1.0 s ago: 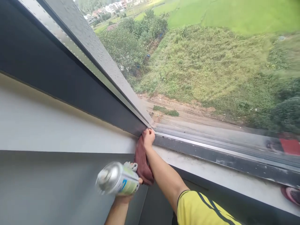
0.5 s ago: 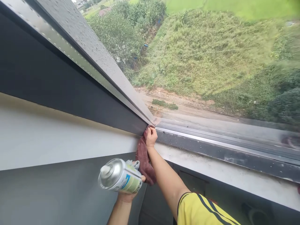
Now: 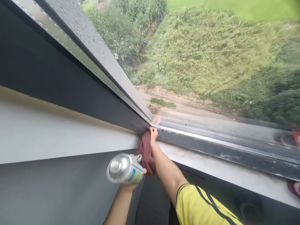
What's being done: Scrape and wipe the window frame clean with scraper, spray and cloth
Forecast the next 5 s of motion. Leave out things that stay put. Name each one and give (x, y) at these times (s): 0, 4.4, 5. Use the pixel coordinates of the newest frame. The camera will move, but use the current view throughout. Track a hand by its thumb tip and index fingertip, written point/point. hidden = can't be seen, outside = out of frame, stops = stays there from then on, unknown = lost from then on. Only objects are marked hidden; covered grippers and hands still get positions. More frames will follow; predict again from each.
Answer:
silver spray can: (125, 170) (129, 181) (133, 172)
left hand: (127, 164)/(128, 162) (131, 169)/(133, 166) (133, 165)/(135, 162)

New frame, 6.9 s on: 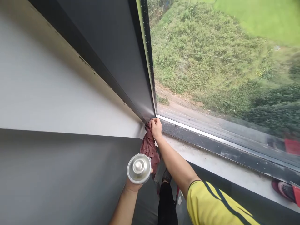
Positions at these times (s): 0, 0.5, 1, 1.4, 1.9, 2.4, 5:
silver spray can: (139, 169) (132, 182) (123, 196) (142, 160) (149, 154) (154, 153) (146, 167)
maroon cloth: (150, 145) (145, 143) (143, 143) (152, 140) (151, 133) (154, 132) (150, 140)
right hand: (154, 119)/(153, 120) (151, 114)/(151, 113) (150, 113)/(150, 109) (158, 118)/(157, 118) (156, 121)/(153, 120) (157, 120)/(154, 122) (149, 122)/(152, 123)

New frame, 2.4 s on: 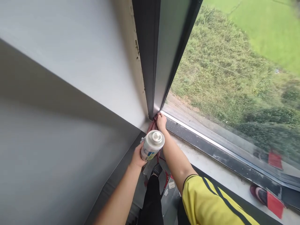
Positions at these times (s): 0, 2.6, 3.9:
silver spray can: (152, 145) (143, 157) (155, 158)
maroon cloth: (153, 126) (149, 133) (154, 135)
left hand: (144, 144)/(147, 143) (144, 146)/(147, 147) (149, 150)/(153, 151)
right hand: (158, 116)/(154, 117) (151, 116)/(154, 118) (155, 120)/(157, 119)

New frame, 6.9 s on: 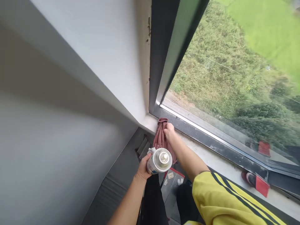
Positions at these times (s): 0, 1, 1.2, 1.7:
silver spray can: (160, 161) (149, 155) (160, 165) (157, 157)
maroon cloth: hidden (154, 132) (165, 141) (158, 132)
left hand: (153, 151)/(157, 151) (148, 147)/(149, 147) (155, 154)/(157, 155) (154, 149)/(155, 149)

